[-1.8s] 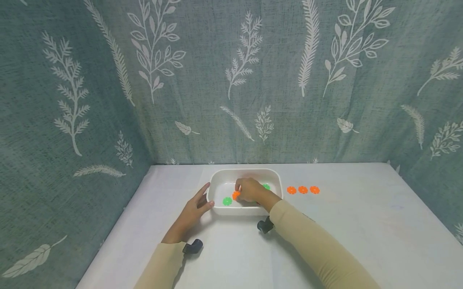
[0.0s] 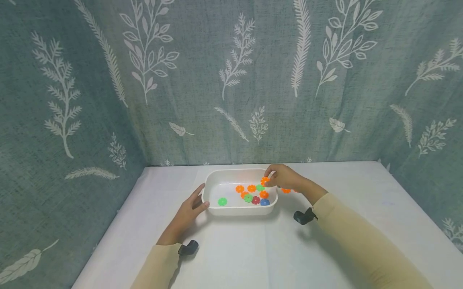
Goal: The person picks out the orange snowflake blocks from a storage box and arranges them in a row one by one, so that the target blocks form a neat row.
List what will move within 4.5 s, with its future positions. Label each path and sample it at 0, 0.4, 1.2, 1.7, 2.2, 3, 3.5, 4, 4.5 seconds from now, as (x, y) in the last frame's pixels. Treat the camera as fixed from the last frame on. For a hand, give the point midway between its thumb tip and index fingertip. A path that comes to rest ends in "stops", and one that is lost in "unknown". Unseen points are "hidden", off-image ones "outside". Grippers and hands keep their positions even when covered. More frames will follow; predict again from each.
orange snowflake block: (265, 181) (279, 182) (307, 179) (317, 181) (319, 186) stops
right hand: (258, 181) (272, 182) (300, 179) (310, 181) (312, 186) (313, 188) (313, 188) (310, 179) (284, 177)

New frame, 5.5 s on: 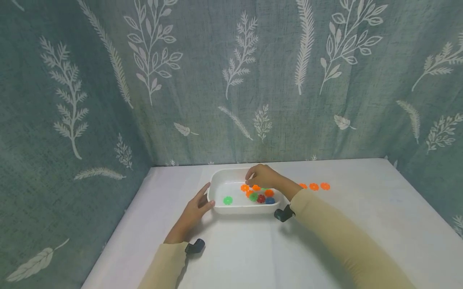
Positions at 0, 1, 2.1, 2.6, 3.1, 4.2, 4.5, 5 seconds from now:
orange snowflake block: (250, 193) (249, 193) (250, 193) (249, 187) (265, 180) (308, 182) (318, 183) (331, 183)
right hand: (241, 182) (244, 192) (244, 192) (246, 186) (259, 179) (301, 180) (310, 182) (325, 182)

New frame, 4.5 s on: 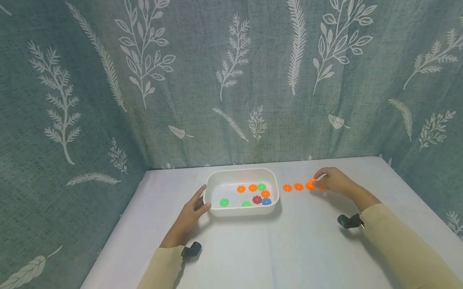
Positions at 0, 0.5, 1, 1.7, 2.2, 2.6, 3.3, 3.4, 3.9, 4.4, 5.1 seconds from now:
orange snowflake block: (313, 183) (326, 182) (333, 184) stops
right hand: (306, 181) (320, 182) (326, 182) (325, 183) (325, 184) (324, 185) (319, 177) (315, 176) (299, 174) (282, 171) (271, 172)

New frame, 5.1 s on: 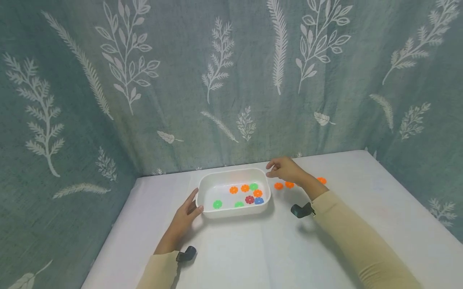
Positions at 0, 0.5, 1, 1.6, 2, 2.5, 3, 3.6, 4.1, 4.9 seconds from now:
right hand: (261, 172) (245, 174) (234, 180) (228, 182) (226, 186) (228, 188) (228, 191) (229, 191) (227, 190) (231, 182)

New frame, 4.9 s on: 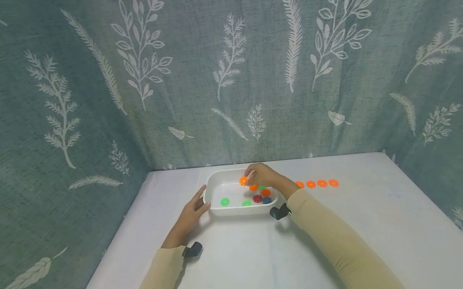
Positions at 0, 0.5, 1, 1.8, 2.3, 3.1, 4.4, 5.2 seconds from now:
orange snowflake block: (244, 181) (253, 180) (270, 179) (293, 182) (311, 182) (332, 181) (343, 180) (343, 182)
right hand: (240, 180) (249, 180) (265, 179) (288, 182) (307, 182) (326, 179) (340, 178) (341, 180)

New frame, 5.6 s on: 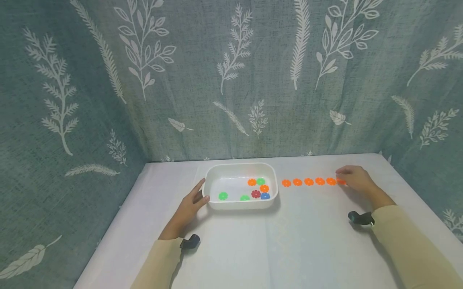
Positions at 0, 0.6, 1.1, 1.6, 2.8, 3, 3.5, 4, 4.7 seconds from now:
orange snowflake block: (252, 182) (252, 182) (252, 182) (252, 182) (249, 184) (247, 186) (247, 185) (245, 184) (242, 181)
right hand: (330, 174) (300, 167) (274, 163) (255, 164) (241, 177) (238, 180) (242, 186) (240, 185) (237, 181)

